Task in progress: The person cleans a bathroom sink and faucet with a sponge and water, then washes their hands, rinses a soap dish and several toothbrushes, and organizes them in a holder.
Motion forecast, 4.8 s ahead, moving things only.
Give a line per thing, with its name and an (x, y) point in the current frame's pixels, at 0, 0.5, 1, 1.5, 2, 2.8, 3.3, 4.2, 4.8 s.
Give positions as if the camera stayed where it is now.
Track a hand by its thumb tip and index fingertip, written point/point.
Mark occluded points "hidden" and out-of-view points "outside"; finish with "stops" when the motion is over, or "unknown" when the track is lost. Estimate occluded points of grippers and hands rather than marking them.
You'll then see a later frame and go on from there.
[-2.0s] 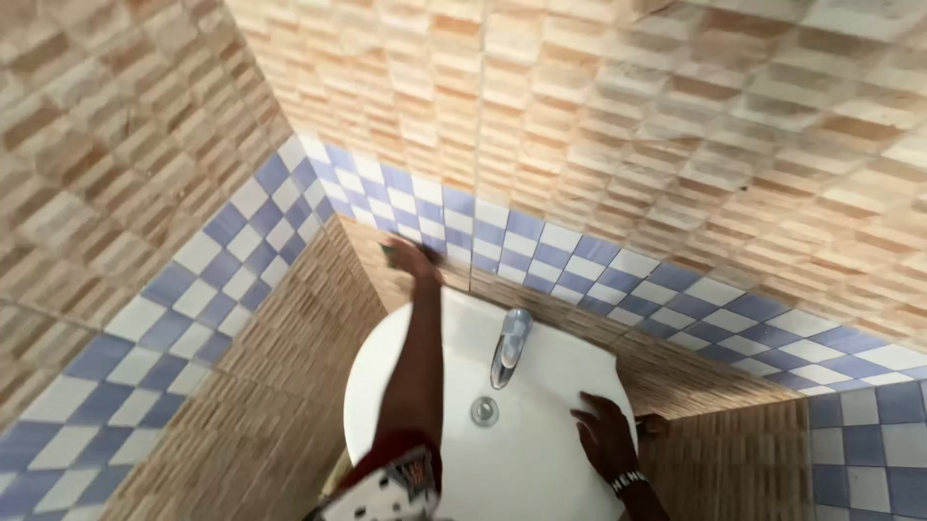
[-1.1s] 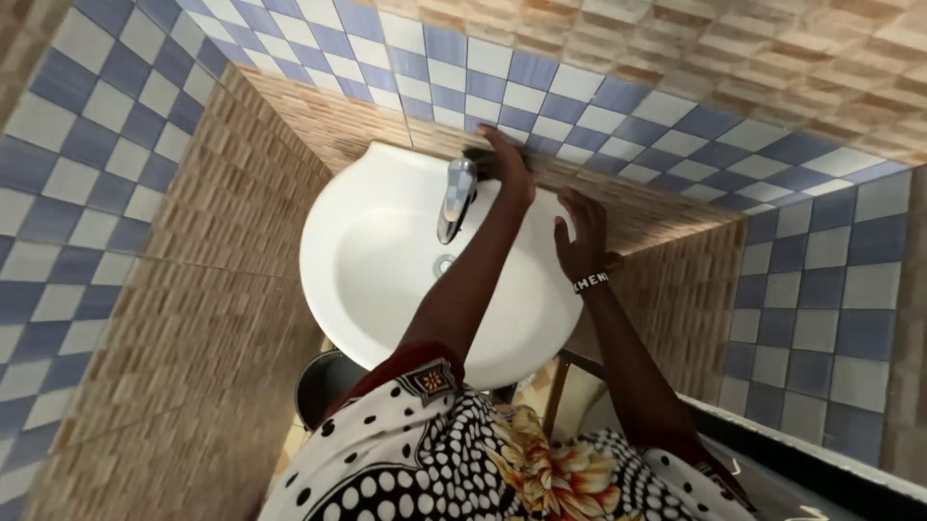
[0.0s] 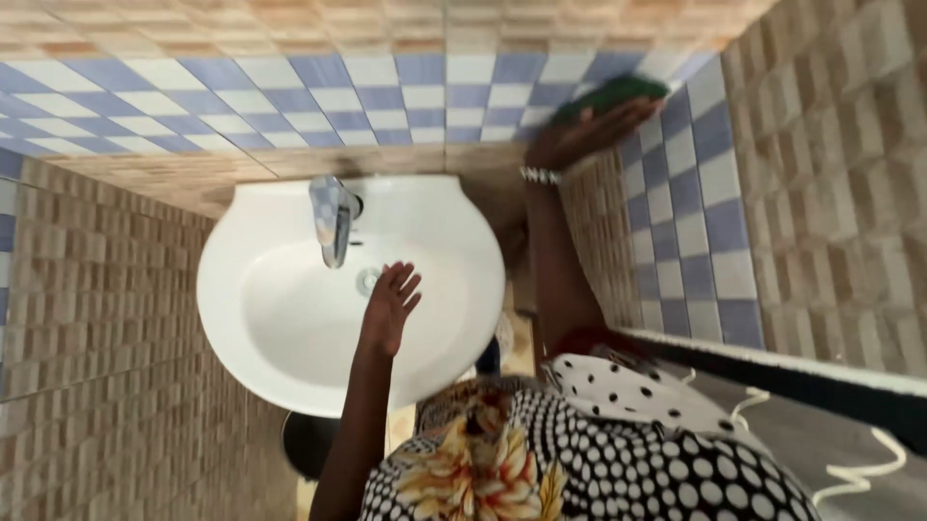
green scouring sponge: (611, 98) (503, 133) (402, 217) (478, 314) (497, 267) (464, 299) (434, 249) (429, 235) (367, 267)
left hand: (385, 276)/(401, 269) (348, 318)/(355, 312) (371, 347)/(350, 347) (352, 364)/(326, 377) (358, 346)/(332, 361) (356, 343)/(342, 365) (361, 330)/(346, 350) stops
right hand: (573, 114)/(611, 99) (508, 151)/(498, 136) (413, 236)/(402, 210) (484, 316)/(474, 316) (500, 278)/(500, 278) (461, 306)/(457, 305) (441, 251)/(438, 253) (429, 240)/(433, 239) (374, 271)/(368, 271)

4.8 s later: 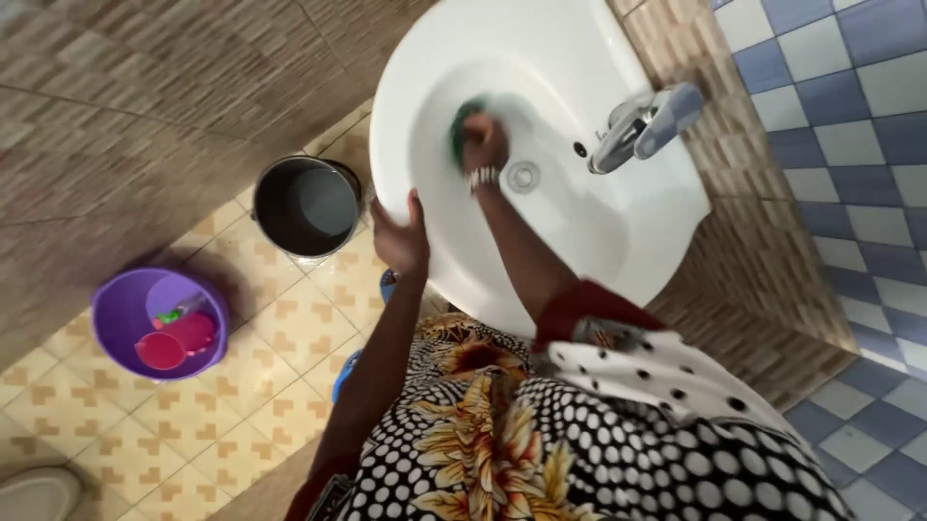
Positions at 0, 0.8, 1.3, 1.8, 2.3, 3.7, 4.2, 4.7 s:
green scouring sponge: (466, 130) (469, 81) (513, 135) (583, 192) (610, 192) (560, 184) (548, 177) (467, 210)
left hand: (418, 192)/(382, 193) (409, 194)/(387, 189) (413, 199)/(392, 195) (412, 193)/(391, 192) (417, 193)/(392, 189) (415, 205)/(400, 203) (419, 204)/(404, 202) (417, 196)/(404, 196)
right hand: (467, 140)/(464, 135) (451, 115)/(458, 102) (508, 152)/(506, 138) (580, 199)/(584, 191) (606, 193)/(608, 177) (550, 201)/(548, 196) (541, 189)/(534, 184) (461, 231)/(472, 197)

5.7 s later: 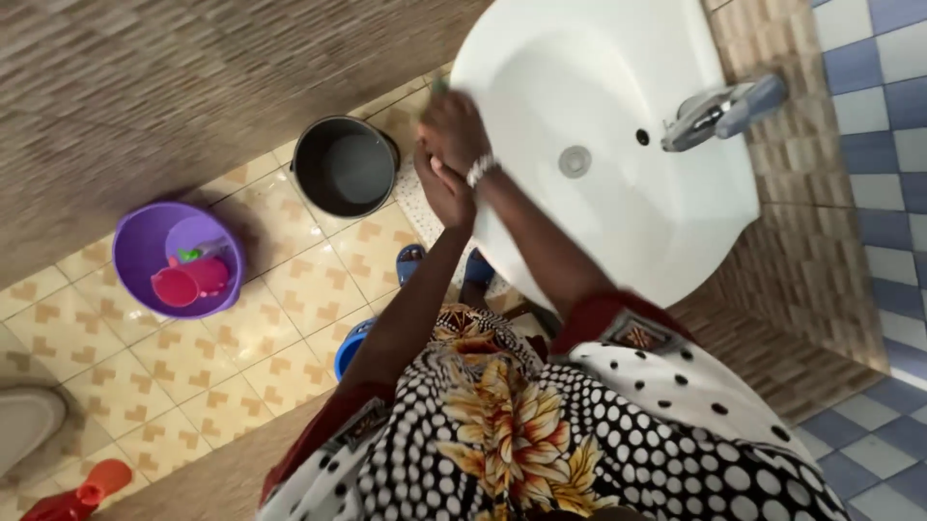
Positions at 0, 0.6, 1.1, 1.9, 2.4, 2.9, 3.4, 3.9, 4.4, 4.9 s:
green scouring sponge: (439, 93) (434, 67) (427, 72) (426, 143) (452, 238) (438, 224) (472, 290) (515, 289) (571, 268) (546, 314)
left hand: (442, 164)/(425, 145) (460, 67)/(435, 54) (454, 104)/(433, 97) (445, 182)/(444, 185) (435, 216)/(431, 206) (455, 217)/(416, 214) (430, 258)/(476, 260) (486, 269)/(472, 243) (478, 241)/(468, 238) (480, 244)/(473, 241)
right hand: (430, 122)/(424, 113) (521, 233)/(542, 195) (499, 270)/(516, 237) (483, 293)/(515, 258) (536, 275)/(541, 254) (532, 288)/(544, 272) (508, 299)/(493, 280) (503, 310)/(521, 284) (583, 261)/(578, 248) (590, 245)/(602, 232)

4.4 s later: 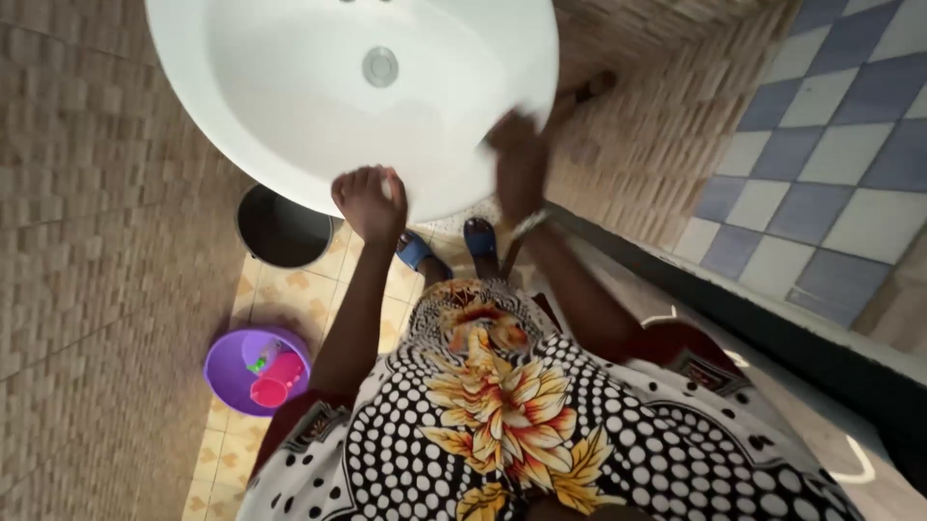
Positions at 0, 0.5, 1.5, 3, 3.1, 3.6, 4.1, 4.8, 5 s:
green scouring sponge: (501, 136) (502, 198) hidden (268, 249) (268, 249) hidden hidden (324, 303) (261, 170)
black plastic bucket: (287, 223) (287, 223) (287, 223) (290, 229) (298, 234) (281, 233) (245, 277) (270, 268) (262, 246)
left hand: (389, 170)/(382, 173) (392, 171)/(387, 173) (413, 170)/(407, 171) (300, 265)/(302, 286) (307, 263)/(307, 282) (274, 278)/(267, 288) (235, 326)/(221, 339) (232, 319)/(216, 339) (233, 305)/(217, 324)
right hand: (511, 120)/(501, 111) (507, 100)/(512, 77) outside (314, 213)/(338, 206) (318, 216)/(333, 215) (338, 239)/(347, 244) (262, 320)/(247, 311) (285, 297)/(276, 295) (299, 133)/(246, 112)

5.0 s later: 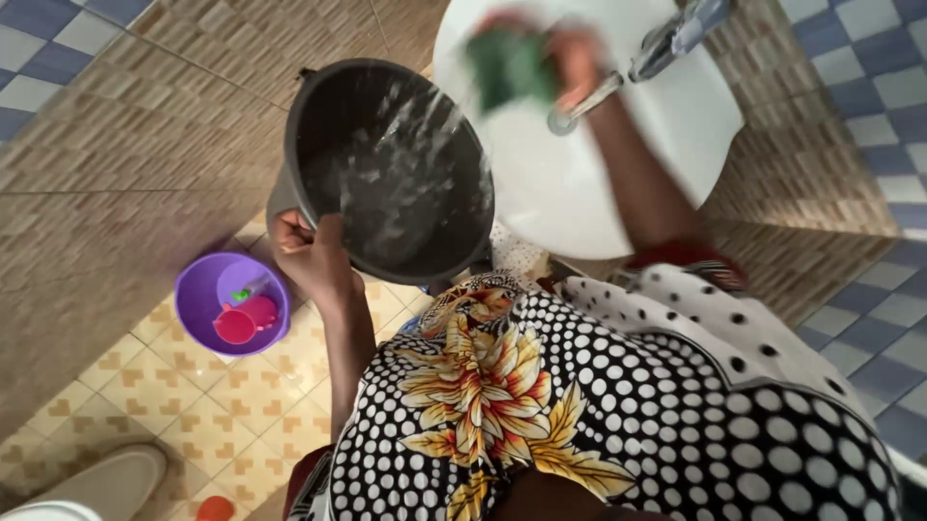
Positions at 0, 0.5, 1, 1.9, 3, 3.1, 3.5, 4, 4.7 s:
green scouring sponge: (510, 65) hidden hidden hidden (662, 176) (650, 184) (720, 68) (699, 17) (402, 156)
black plastic bucket: (387, 171) (380, 155) (388, 155) (340, 188) (369, 179) (373, 185) (381, 180) (362, 198) (427, 131)
left hand: (333, 215)/(313, 225) (336, 208)/(314, 218) (341, 204)/(323, 215) (293, 245)/(276, 256) (309, 214)/(288, 222) (312, 216)/(290, 225) (321, 220)/(303, 225) (307, 240)/(284, 230) (364, 166)/(348, 174)
right hand: (510, 67)/(468, 28) (477, 54)/(492, 12) (366, 193)/(345, 174) unknown

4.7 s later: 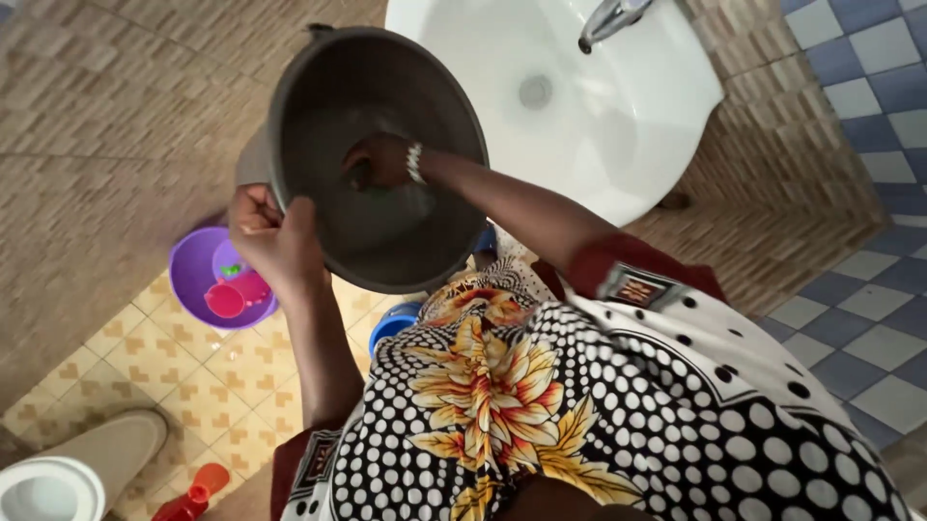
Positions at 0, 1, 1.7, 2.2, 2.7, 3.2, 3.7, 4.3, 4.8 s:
green scouring sponge: (359, 174) outside (579, 16) (501, 42) outside outside (507, 27) (499, 175) (675, 67)
black plastic bucket: (372, 159) (354, 137) (322, 137) (329, 152) (308, 151) (277, 195) (282, 180) (314, 180) (299, 158)
left hand: (298, 201)/(276, 213) (315, 155)/(295, 165) (299, 178)/(279, 191) (297, 184)/(278, 195) (254, 212)/(231, 223) (231, 251)/(207, 265) (237, 245)/(216, 258) (258, 228)/(232, 239) (247, 216)/(223, 230)
right hand: (365, 185)/(350, 164) outside (338, 168)/(325, 142) (480, 46)/outside outside outside (419, 155)/(400, 133) (504, 187)/(512, 185) (657, 88)/(688, 53)

